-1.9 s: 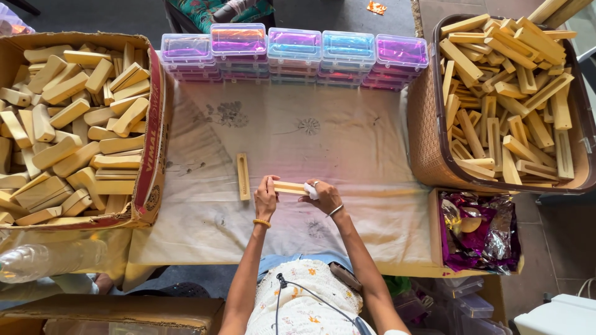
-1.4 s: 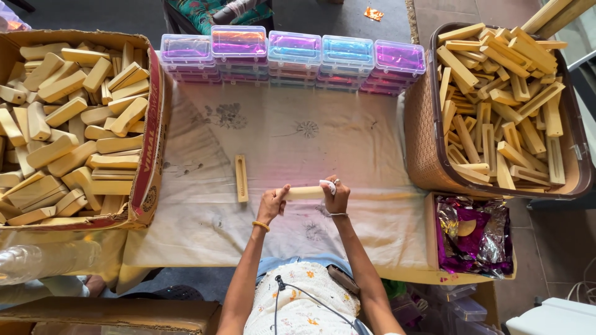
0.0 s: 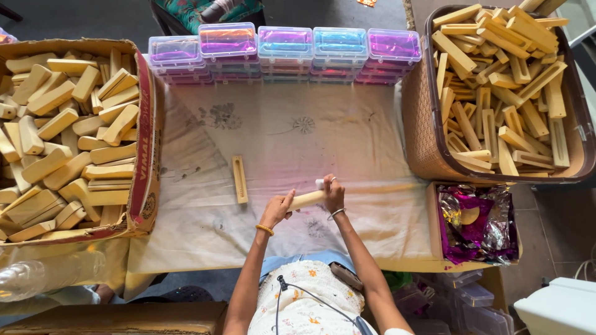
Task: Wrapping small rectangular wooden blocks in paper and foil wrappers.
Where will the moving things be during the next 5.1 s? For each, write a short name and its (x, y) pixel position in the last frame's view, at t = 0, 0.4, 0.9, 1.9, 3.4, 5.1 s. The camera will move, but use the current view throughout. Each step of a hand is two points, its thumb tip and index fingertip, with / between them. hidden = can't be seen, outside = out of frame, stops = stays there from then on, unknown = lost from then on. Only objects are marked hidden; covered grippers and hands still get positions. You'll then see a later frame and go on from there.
slotted wooden block: (306, 199) (307, 192) (292, 196) (291, 196) (289, 198) (279, 191)
white wiping cloth: (321, 183) (335, 176) (300, 187) (296, 189) (323, 185) (377, 172)
left hand: (294, 190)/(297, 209) (299, 200)/(294, 189) (281, 192)/(283, 185) (285, 189)/(285, 185) (275, 207)/(276, 202) (359, 176)/(380, 167)
right hand: (325, 176)/(325, 180) (333, 172)/(339, 172) (299, 195)/(297, 190) (292, 198)/(292, 193) (329, 186)/(329, 178) (424, 218)/(448, 214)

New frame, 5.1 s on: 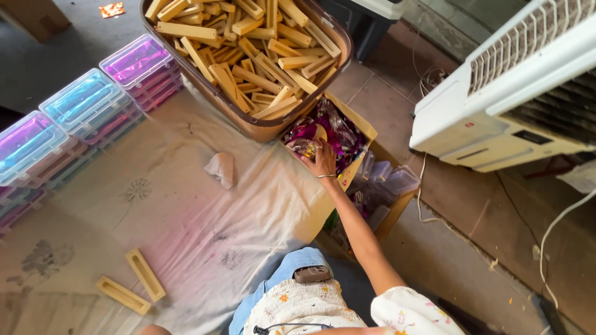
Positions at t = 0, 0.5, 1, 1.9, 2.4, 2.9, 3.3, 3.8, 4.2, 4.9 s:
slotted wooden block: (123, 295) (123, 295) (123, 295) (123, 295) (123, 295) (123, 295) (123, 295) (123, 295) (132, 268) (91, 286)
purple and silver foil wrapper: (312, 147) (307, 131) (309, 124) (211, 206) (212, 213) (226, 216) (216, 224) (219, 212) (216, 207) (230, 199)
right hand: (302, 156)/(315, 138) (314, 130)/(316, 131) (315, 127)/(319, 126) (216, 197)/(219, 188) (216, 205)/(212, 198) (222, 228)/(202, 204) (223, 239)/(199, 209) (178, 245)/(180, 225) (196, 233)/(200, 231) (177, 246)/(186, 236)

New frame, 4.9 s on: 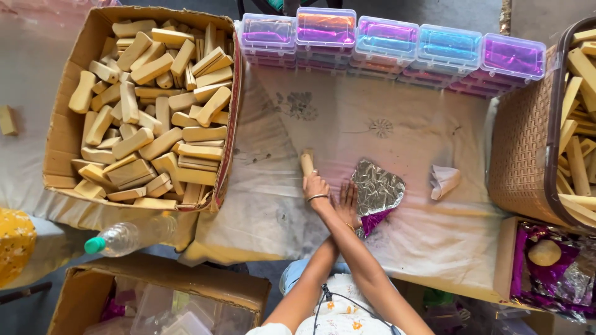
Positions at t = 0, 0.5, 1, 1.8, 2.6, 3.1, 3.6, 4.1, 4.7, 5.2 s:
slotted wooden block: (308, 167) (297, 160) (306, 162) (371, 183) (376, 186) (379, 186) (381, 181) (378, 181) (379, 181) (385, 183)
slotted wooden block: (308, 173) (298, 166) (309, 168) (365, 184) (365, 185) (368, 184) (370, 182) hidden hidden hidden
purple and silver foil wrapper: (376, 193) (374, 202) (379, 199) (350, 193) (345, 194) (344, 198) (348, 204) (350, 203) (352, 202) (349, 198)
left hand: (365, 218)/(355, 183) (374, 228)/(352, 185) (373, 222)/(351, 179) (353, 216)/(343, 180) (360, 234)/(363, 202) (359, 225)/(359, 204) (346, 178)/(349, 162) (339, 174)/(343, 168) stops
right hand: (305, 175)/(315, 175) (309, 181)/(315, 163) (314, 178)/(324, 170) (356, 184)/(361, 171) (357, 177)/(357, 168) (360, 175)/(357, 163) (351, 179)/(360, 161) (350, 184)/(355, 172) (355, 180)/(357, 169) (355, 169)/(360, 168)

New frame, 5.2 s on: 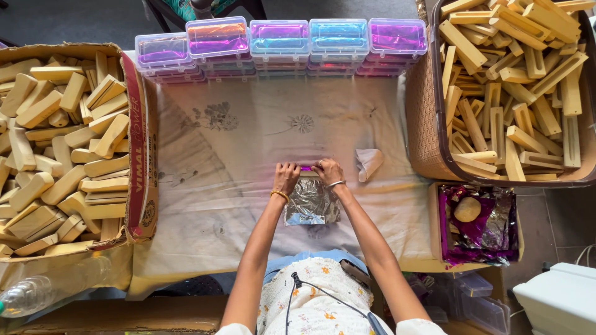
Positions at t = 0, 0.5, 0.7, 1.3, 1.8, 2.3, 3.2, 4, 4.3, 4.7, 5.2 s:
purple and silver foil wrapper: (310, 195) (308, 183) (311, 179) (309, 173) (301, 175) (301, 176) (306, 182) stops
left hand: (296, 171)/(298, 167) (296, 174)/(299, 163) (311, 177)/(308, 164) (303, 174)/(305, 167) (300, 200)/(298, 170) (295, 193)/(298, 178) (298, 197)/(302, 176) (295, 199)/(301, 178) stops
right hand: (310, 167)/(315, 164) (312, 177)/(315, 166) (314, 176)/(316, 167) (311, 176)/(310, 162) (310, 175)/(308, 165) (309, 177)/(308, 166) (311, 180)/(310, 174) (309, 183)/(307, 171) (313, 174)/(309, 168) (305, 185)/(308, 170) (311, 186)/(308, 175)

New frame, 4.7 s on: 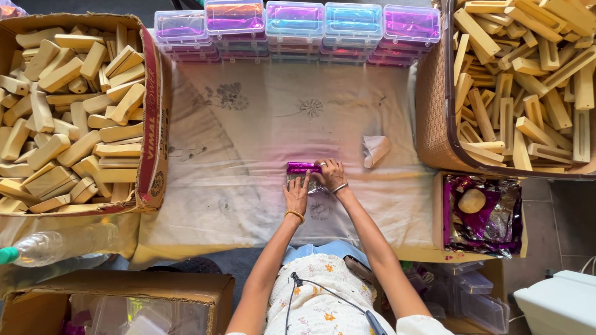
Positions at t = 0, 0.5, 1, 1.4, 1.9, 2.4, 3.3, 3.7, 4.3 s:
purple and silver foil wrapper: (309, 171) (310, 174) (308, 176) (308, 178) (312, 184) (321, 161) (358, 117) (367, 127) (367, 127)
left hand: (301, 190)/(308, 169) (301, 193)/(305, 170) (302, 198)/(304, 177) (304, 198)/(307, 176) (316, 228)/(308, 196) (321, 237)/(312, 222) (317, 236)/(306, 224) (313, 231)/(295, 219) (309, 226)/(284, 196)
right hand: (313, 176)/(317, 162) (319, 178)/(317, 166) (314, 180)/(315, 165) (312, 184)/(316, 172) (320, 192)/(322, 178) (328, 173)/(332, 163) (350, 129)/(374, 120) (444, 103)/(458, 97) (445, 132)/(469, 115)

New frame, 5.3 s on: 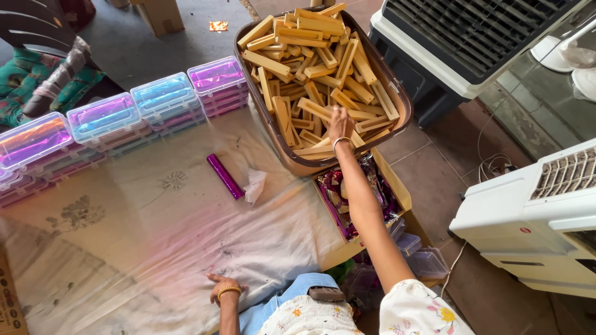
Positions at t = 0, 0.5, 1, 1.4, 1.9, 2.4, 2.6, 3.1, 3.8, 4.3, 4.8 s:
white wiping cloth: (254, 185) (254, 185) (254, 185) (254, 185) (254, 185) (254, 185) (263, 188) (231, 252) (241, 233) (232, 233) (227, 241)
wooden block: hidden (336, 135) (260, 214) (192, 244) (198, 244) (196, 247) (197, 244) (198, 240) stops
wooden block: hidden (322, 124) (255, 211) (204, 223) (218, 193) stops
left hand: (249, 287)/(209, 272) (249, 289)/(209, 275) (246, 259)/(209, 240) (212, 264)/(213, 260) (203, 267)/(215, 265) (201, 267)/(212, 268) (201, 265)/(212, 266) (205, 262)/(214, 262) stops
right hand: (334, 115)/(330, 106) (333, 126)/(335, 123) (275, 203)/(269, 204) (222, 226)/(228, 208) (251, 226)/(253, 222) (280, 180)/(295, 165) (274, 179)/(283, 169) (248, 217)/(254, 207) (267, 215)/(272, 210) (251, 231)/(254, 227) (248, 218)/(252, 216)

